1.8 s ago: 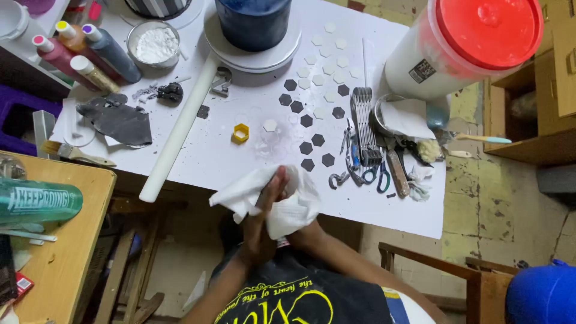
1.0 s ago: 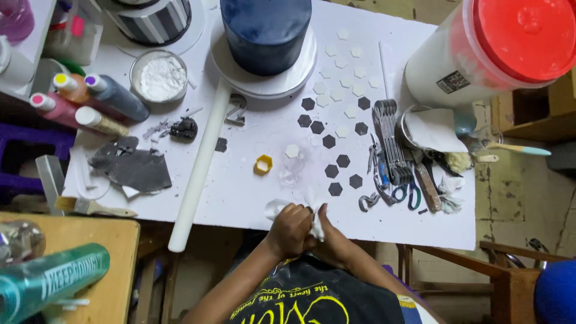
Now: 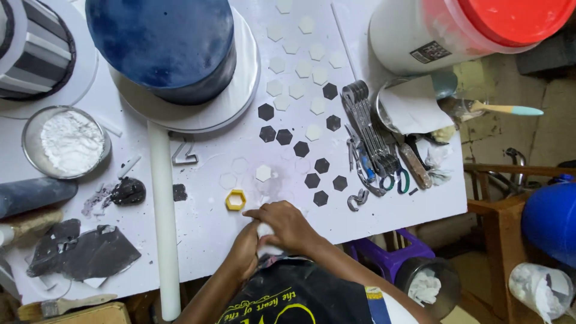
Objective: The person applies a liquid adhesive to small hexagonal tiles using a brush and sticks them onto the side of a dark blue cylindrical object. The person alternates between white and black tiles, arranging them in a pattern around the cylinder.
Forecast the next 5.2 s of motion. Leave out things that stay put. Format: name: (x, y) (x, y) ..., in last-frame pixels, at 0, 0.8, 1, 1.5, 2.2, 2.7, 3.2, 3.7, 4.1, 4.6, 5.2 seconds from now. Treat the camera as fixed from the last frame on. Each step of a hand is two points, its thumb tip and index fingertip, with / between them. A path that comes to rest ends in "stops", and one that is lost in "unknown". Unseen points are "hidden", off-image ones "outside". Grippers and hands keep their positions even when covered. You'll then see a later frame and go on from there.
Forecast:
white paper towel: (267, 239) (215, 213) (189, 212) (189, 212) (189, 212) (189, 212) (189, 212) (241, 210) (273, 195) (262, 189) (258, 193)
white hexagonal tile: (264, 173) (261, 172) (261, 171) (261, 173) (268, 176) (255, 180) (194, 221) (130, 237) (134, 233) (134, 233) hidden
dark blue cylinder on round turntable: (176, 50) (176, 50) (176, 50) (176, 50) (176, 50) (176, 50) (176, 50) (176, 50) (176, 50) (171, 33) (200, 77)
left hand: (266, 231)/(273, 220) (213, 192)/(218, 178) (233, 185)/(232, 172) (255, 178)/(253, 168) (261, 178)/(258, 174) (254, 189)/(249, 185) (190, 230)/(183, 227) (127, 243)/(106, 237) (190, 207)/(187, 197) (186, 117)/(190, 121) (217, 153)/(221, 156)
right hand: (257, 245)/(247, 214) (261, 177)/(268, 171) (258, 178)/(269, 166) (259, 179)/(268, 169) (265, 181)/(274, 166) (256, 182)/(252, 174) (207, 221)/(203, 200) (253, 181)/(248, 173) (272, 205)/(264, 196) (263, 197)/(254, 188) (257, 191)/(258, 190)

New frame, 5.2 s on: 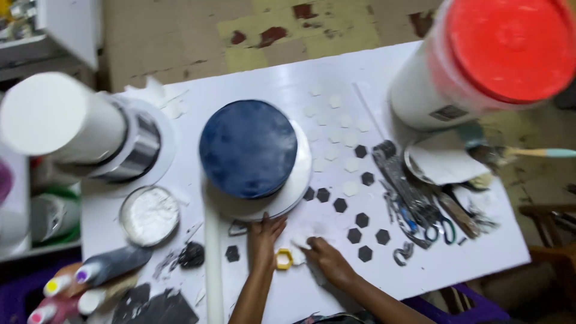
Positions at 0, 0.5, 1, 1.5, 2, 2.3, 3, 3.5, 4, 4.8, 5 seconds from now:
white paper towel: (304, 250) (315, 260) (307, 263) (334, 255) (486, 254) (471, 253) (461, 257) (450, 257) stops
brush with teal-tipped wooden handle: (520, 152) (520, 152) (526, 148) (570, 155) (569, 164) (549, 183) (486, 295) (439, 284) (448, 284) (498, 276) (436, 263)
white hexagonal tile: (350, 188) (350, 188) (350, 188) (350, 188) (350, 188) (350, 188) (350, 188) (350, 188) (343, 190) (334, 237) (323, 266)
left hand: (267, 215)/(270, 217) (299, 252)/(298, 241) (293, 271)/(301, 260) (327, 260)/(329, 235) (466, 240)/(490, 238) (464, 260)/(471, 259) (431, 266)/(443, 255) (338, 234)/(340, 227) (348, 197)/(345, 184) (341, 236)/(328, 227) (326, 267)/(325, 268)
right hand: (304, 249)/(304, 247) (442, 194)/(437, 192) (541, 137)/(530, 155) outside/(574, 150) outside (558, 179)/(559, 176) (509, 295)/(493, 291) (447, 299)/(437, 284) (464, 299)/(448, 284) (529, 283)/(508, 276) (463, 262)/(444, 261)

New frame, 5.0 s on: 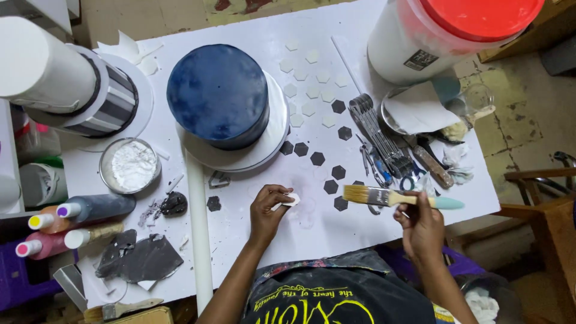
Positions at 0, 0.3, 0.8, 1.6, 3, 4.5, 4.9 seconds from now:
brush with teal-tipped wooden handle: (401, 199) (338, 200) (291, 210) (315, 201) (328, 163) (292, 176) (292, 178)
white hexagonal tile: (291, 199) (256, 208) (248, 221) (262, 218) (256, 209) hidden hidden
left hand: (295, 202)/(293, 201) (251, 207)/(255, 202) (239, 218)/(246, 205) (238, 211)/(264, 197) (251, 214)/(253, 204) (218, 155)/(211, 150) (214, 151)/(207, 146)
right hand: (423, 192)/(406, 194) (356, 189)/(340, 194) (301, 198)/(292, 204) (323, 187)/(311, 195) (315, 157)/(310, 156) (282, 154)/(277, 153) (282, 155)/(276, 156)

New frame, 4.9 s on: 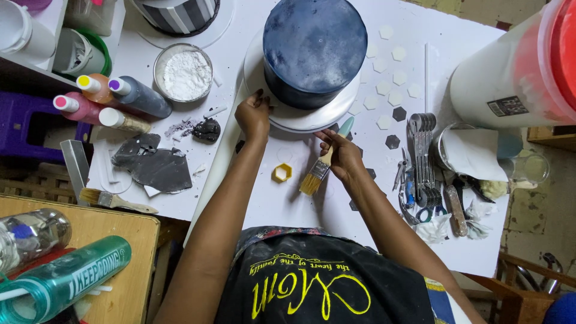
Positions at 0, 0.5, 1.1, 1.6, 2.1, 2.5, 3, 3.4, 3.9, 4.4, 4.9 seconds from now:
brush with teal-tipped wooden handle: (328, 157) (328, 157) (343, 152) (341, 157) (332, 164) (332, 164) (329, 165) (332, 166) (356, 175) (471, 225) (466, 249)
dark blue cylinder on round turntable: (312, 54) (312, 54) (312, 57) (309, 62) (306, 68) (308, 63) stops
left hand: (267, 97)/(261, 90) (272, 97)/(267, 87) (281, 112)/(267, 108) (287, 116)/(285, 117) (305, 114)/(303, 118) (308, 111)/(305, 116) (303, 113)/(301, 115) (296, 112)/(296, 117) (294, 110)/(293, 115) (355, 162)/(355, 156) (387, 153)/(388, 149)
right hand: (330, 132)/(322, 130) (329, 132)/(322, 130) (346, 128)/(337, 125) (344, 130)/(338, 127) (328, 140)/(323, 141) (327, 140)/(322, 142) (324, 142)/(319, 144) (328, 143)/(323, 145) (361, 148)/(349, 152) (495, 224)/(473, 213) (482, 251)/(469, 242)

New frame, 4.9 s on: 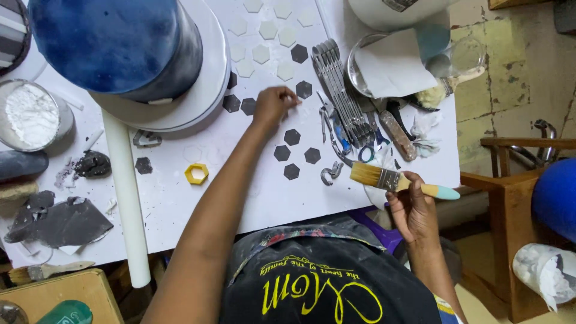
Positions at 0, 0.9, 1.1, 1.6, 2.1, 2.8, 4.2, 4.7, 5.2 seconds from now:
brush with teal-tipped wooden handle: (402, 183) (354, 142) (325, 143) (294, 152) (300, 150) (288, 155) (272, 153) (276, 160) (278, 159)
black hexagonal tile: (292, 137) (263, 146) (240, 152) (234, 162) (236, 165) (228, 168) (148, 139) (127, 103) (130, 101)
left hand: (299, 105)/(298, 100) (255, 140)/(262, 138) (220, 141)/(250, 140) (216, 153)/(236, 135) (218, 157)/(241, 139) (209, 162)/(232, 142) (165, 137)/(158, 132) (133, 104)/(124, 103) (132, 104)/(123, 101)
right hand: (416, 180)/(405, 173) (355, 139)/(349, 133) (324, 137)/(319, 132) (287, 148)/(284, 145) (291, 145)/(290, 142) (280, 151)/(279, 149) (261, 151)/(262, 150) (264, 157)/(264, 154) (267, 156)/(267, 154)

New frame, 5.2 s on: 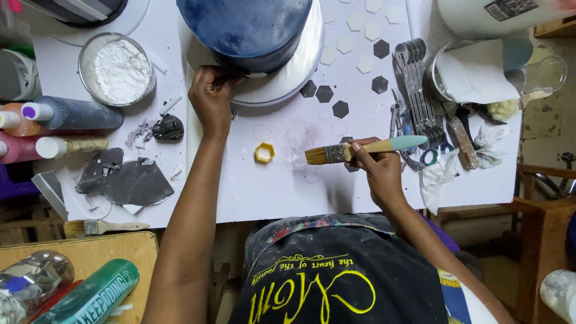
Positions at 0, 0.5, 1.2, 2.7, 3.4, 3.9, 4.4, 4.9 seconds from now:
brush with teal-tipped wooden handle: (363, 149) (362, 150) (362, 150) (358, 153) (367, 156) (366, 153) (428, 150) (444, 176)
left hand: (230, 77)/(226, 72) (225, 74)/(222, 73) (229, 78)/(212, 61) (237, 72)/(185, 54) (229, 74)/(184, 58) (242, 75)/(189, 60) (325, 116)/(319, 127) (363, 75)/(355, 61)
right hand: (353, 145)/(350, 143) (353, 145)/(350, 143) (352, 146)/(349, 144) (351, 149)/(347, 149) (358, 151)/(355, 149) (358, 147)/(354, 145) (425, 143)/(424, 143) (440, 169)/(435, 169)

